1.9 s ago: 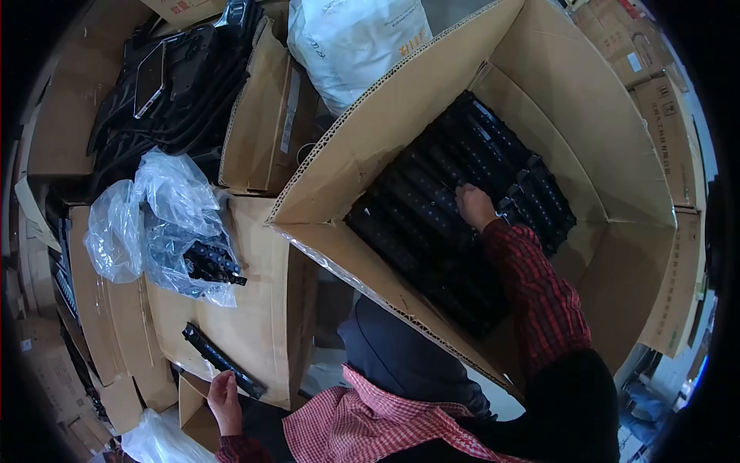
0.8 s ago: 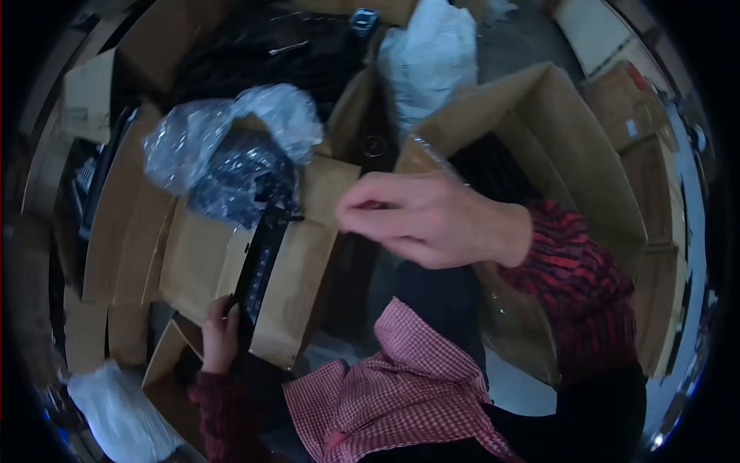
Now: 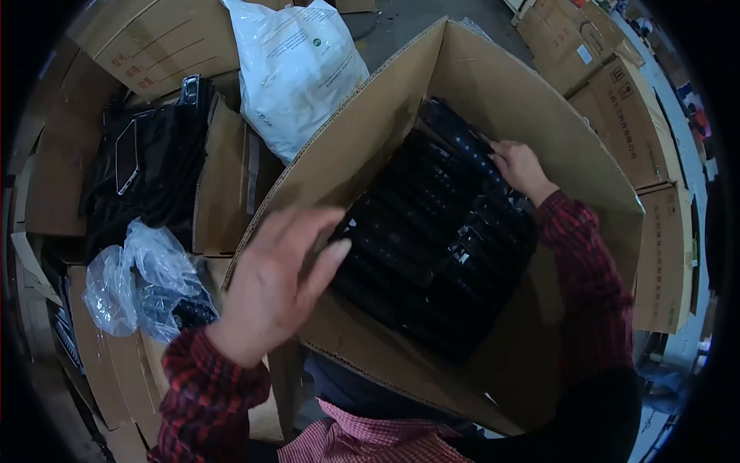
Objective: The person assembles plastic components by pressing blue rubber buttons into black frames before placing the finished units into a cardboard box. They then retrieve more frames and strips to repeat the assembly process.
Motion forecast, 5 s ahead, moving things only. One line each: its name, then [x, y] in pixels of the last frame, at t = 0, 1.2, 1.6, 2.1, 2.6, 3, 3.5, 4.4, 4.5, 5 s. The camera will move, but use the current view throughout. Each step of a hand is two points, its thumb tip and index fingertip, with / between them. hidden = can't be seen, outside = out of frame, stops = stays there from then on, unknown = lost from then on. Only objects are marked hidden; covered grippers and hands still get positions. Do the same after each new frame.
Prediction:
black plastic frame with blue buttons: [465, 141] [444, 154] [443, 151] [409, 193] hidden hidden hidden hidden hidden hidden
small open cardboard box: [199, 456] [199, 456] [199, 456] [199, 456] [199, 456] [199, 456] outside outside outside [255, 453]
left hand: [342, 254]/[332, 214] [328, 254]/[324, 239] [328, 252]/[326, 240] [272, 284]/[263, 274] outside outside outside outside outside outside
right hand: [494, 157]/[493, 151] [442, 164]/[442, 149] [448, 166]/[446, 148] [464, 240]/[434, 231] [329, 461]/[324, 456] [292, 445]/[282, 437] outside outside outside [218, 444]/[210, 436]

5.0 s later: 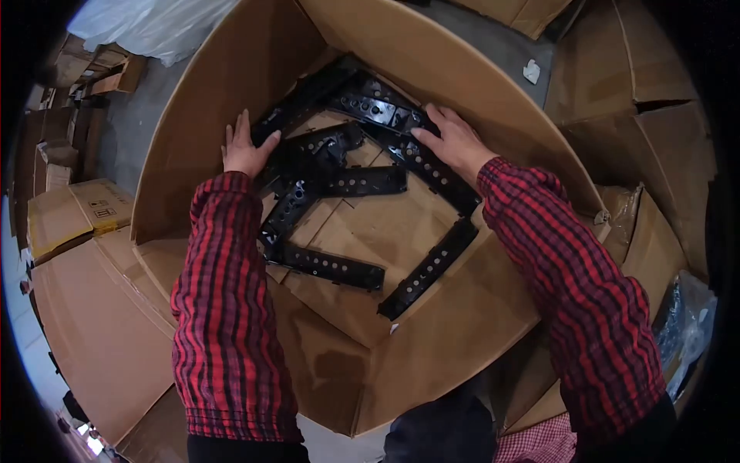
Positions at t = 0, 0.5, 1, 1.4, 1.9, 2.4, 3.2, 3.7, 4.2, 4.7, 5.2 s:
black plastic frame with holes: hidden [415, 201] [411, 208] [444, 233] [631, 257] [655, 256] [659, 213] stops
black plastic frame with holes: [379, 110] [359, 120] [378, 119] [378, 119] [378, 119] [378, 119] [369, 131] [381, 152] [381, 163] [651, 279] [649, 228]
black plastic frame with holes: hidden [326, 128] [399, 240] [419, 253] [452, 223] [382, 130] [370, 168] [359, 207] [370, 221] [330, 288] [645, 413]
black plastic frame with holes: hidden hidden [345, 159] [342, 145] [342, 145] [342, 145] [333, 157] [339, 209] [351, 237] [272, 268] [637, 336]
black plastic frame with holes: hidden hidden [342, 228] [342, 228] [342, 228] [334, 216] [327, 206] [337, 244] [342, 223] [340, 299] [598, 420]
left hand: [278, 135]/[243, 109] [329, 196]/[302, 176] [389, 236]/[379, 217] [445, 214]/[449, 220] [472, 195]/[464, 191] [365, 114]/[313, 112] [354, 170]/[353, 164] [332, 205]/[328, 207] [352, 223]/[351, 222] [281, 320]/[289, 289] unknown
right hand: [417, 133]/[428, 104] [437, 192]/[429, 182] [425, 236]/[422, 217] [474, 262]/[472, 246] [637, 297]/[637, 263] [664, 282]/[657, 276] [426, 141]/[421, 129] [425, 162]/[423, 149] [418, 173]/[418, 178] [643, 319]/[640, 304] [637, 257]/[633, 257]

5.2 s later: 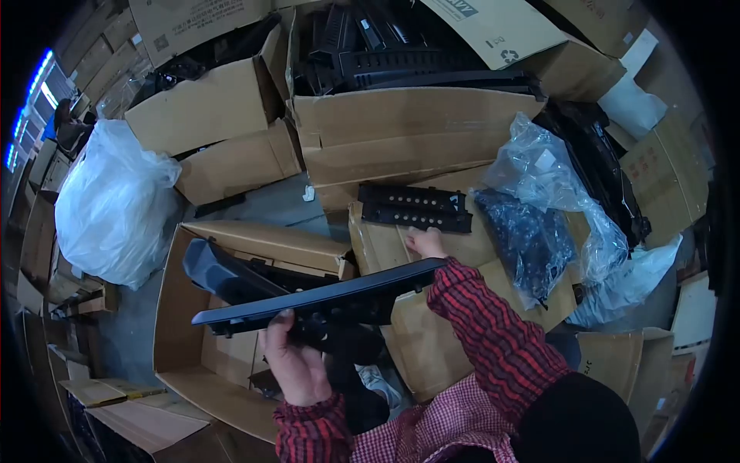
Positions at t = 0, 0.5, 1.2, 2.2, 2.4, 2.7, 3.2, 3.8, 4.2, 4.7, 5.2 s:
black plastic frame with holes: [318, 295] [373, 248] [423, 230] stops
black plastic frame with holes: [254, 284] [360, 260] [358, 264] [438, 250] stops
black plastic frame with holes: [306, 318] [393, 274] [390, 263] [440, 271] [437, 287] [439, 269] stops
black plastic frame with holes: hidden [286, 371] [286, 371] [286, 371] [286, 371] [286, 371] [286, 371] [296, 370] [254, 367] [410, 354] [451, 373]
black plastic frame with holes: [307, 336] [307, 336] [307, 336] [307, 336] [307, 336] [307, 336] [309, 337] [310, 337] [252, 290] [478, 167] [357, 254]
black plastic frame with holes: [294, 334] [294, 334] [294, 334] [294, 334] [294, 334] [294, 334] [296, 334] [300, 336] [225, 308] [326, 197] [315, 285]
left hand: [282, 315]/[277, 307] [365, 249]/[356, 242] [355, 243]/[349, 246] [435, 291]/[442, 267] [448, 299]/[448, 279] [435, 300]/[427, 275] [297, 363]/[281, 337] [292, 367]/[286, 360] [247, 344]/[247, 335] [409, 330]/[384, 298] [378, 319]/[371, 298]
right hand: [408, 231]/[412, 232] [405, 250]/[397, 237] [429, 237]/[425, 242] [492, 237]/[474, 251] [511, 249]/[491, 259] [495, 250]/[497, 245] [505, 238]/[514, 235] [480, 284]/[475, 273] [423, 326]/[417, 313] [416, 369]/[412, 345] [466, 379]/[456, 342]

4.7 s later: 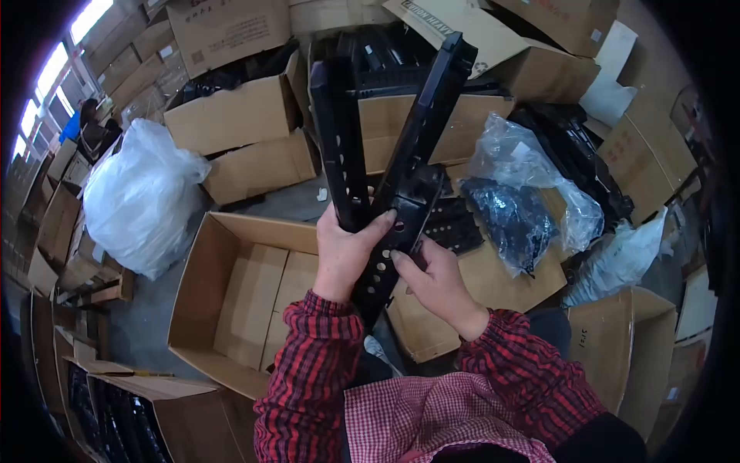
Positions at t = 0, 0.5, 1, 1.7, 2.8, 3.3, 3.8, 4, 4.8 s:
black plastic frame with holes: [395, 249] [436, 290] [442, 274] hidden [441, 264] stops
black plastic frame with holes: [425, 122] [359, 196] [313, 210] [441, 266] [446, 283] stops
black plastic frame with holes: [340, 145] [330, 221] [288, 229] [428, 230] [456, 310] [454, 297] [455, 307] [449, 301] [452, 294]
black plastic frame with holes: [327, 351] [327, 351] [327, 351] [327, 351] [327, 351] [327, 351] [327, 351] [327, 351] [284, 330]
black plastic frame with holes: [295, 351] [295, 351] [295, 351] [295, 351] hidden [304, 350] [301, 340] [301, 331] [262, 309]
left hand: [390, 215]/[374, 198] [374, 235]/[369, 226] [321, 229]/[311, 221] [424, 275]/[418, 265] [332, 261]/[331, 248] [289, 364]/[277, 356] [294, 352]/[292, 350] [305, 336]/[307, 334] [271, 325]/[274, 325]
right hand: [399, 256]/[397, 245] [447, 289]/[433, 254] [439, 269]/[429, 260] [452, 245]/[448, 252] [478, 304]/[475, 304] [473, 292]/[473, 304] [471, 299]/[472, 312] [464, 293]/[465, 305] [474, 308]/[469, 309]

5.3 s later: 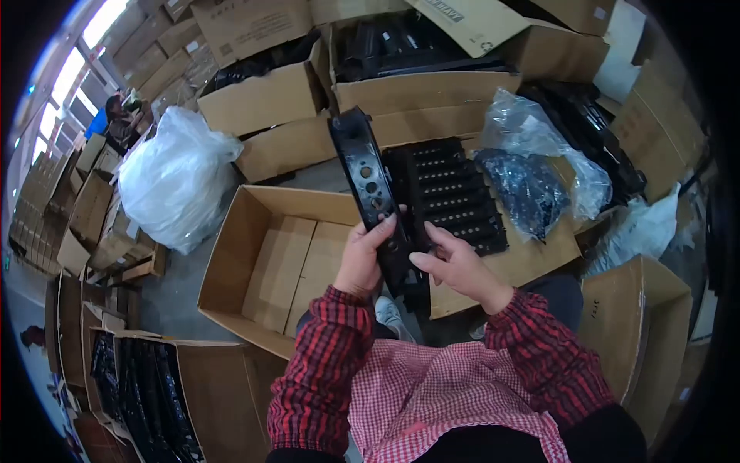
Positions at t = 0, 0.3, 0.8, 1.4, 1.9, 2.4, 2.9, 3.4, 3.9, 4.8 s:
black plastic frame with holes: [410, 226] [475, 270] stops
black plastic frame with holes: [370, 191] [435, 239] [415, 259] [474, 286] [485, 264] [477, 294] stops
left hand: [390, 217]/[402, 209] [443, 248]/[454, 238] [418, 267]/[412, 254] [464, 296]/[469, 278] [441, 283]/[411, 270] [457, 296]/[471, 280] [430, 271]/[405, 259] [391, 181]/[377, 185] [397, 151]/[380, 150] [468, 197]/[467, 197]
right hand: [422, 252]/[418, 230] [484, 283]/[472, 270] [483, 274]/[480, 278] [502, 277]/[502, 273] [524, 283]/[522, 276] [510, 290]/[503, 297] [497, 282]/[494, 288] [512, 206]/[510, 207] [449, 147]/[458, 141] [534, 207]/[532, 197]

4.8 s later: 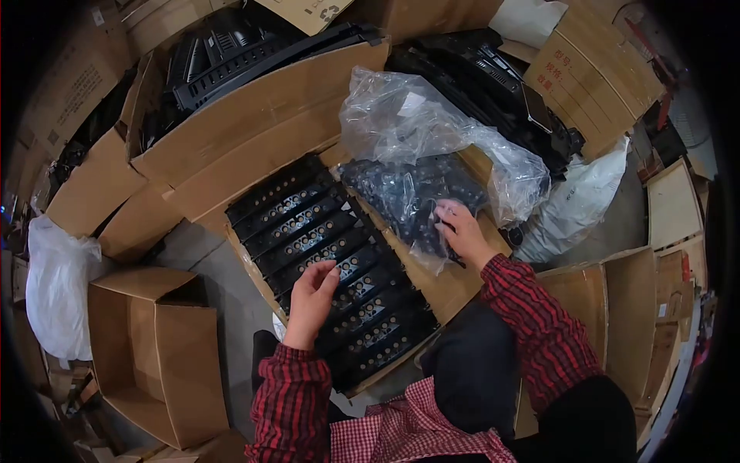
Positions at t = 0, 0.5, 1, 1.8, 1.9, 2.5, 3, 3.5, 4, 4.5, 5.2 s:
bunch of blue rubber button strips: hidden [443, 222] [475, 232] [375, 231] [379, 234] [378, 230] [322, 261] [332, 256] [318, 260] [282, 263] [302, 265]
left hand: [335, 271]/[335, 264] [331, 278]/[327, 268] [350, 300]/[352, 290] [304, 228]/[361, 206] [306, 211]/[360, 200] [318, 225]/[339, 220] [275, 225]/[280, 222] [315, 228]/[330, 230] [292, 227]/[299, 230] [274, 230]/[274, 234] [310, 239]/[320, 238]
right hand: [440, 227]/[434, 214] [432, 228]/[436, 214] [463, 225]/[462, 216] [390, 218]/[382, 211] [395, 234]/[380, 228] [398, 214]/[385, 206] [357, 251]/[347, 252] [341, 264]/[328, 237] [342, 275]/[329, 249] [349, 288]/[340, 273] [335, 262]/[325, 257]

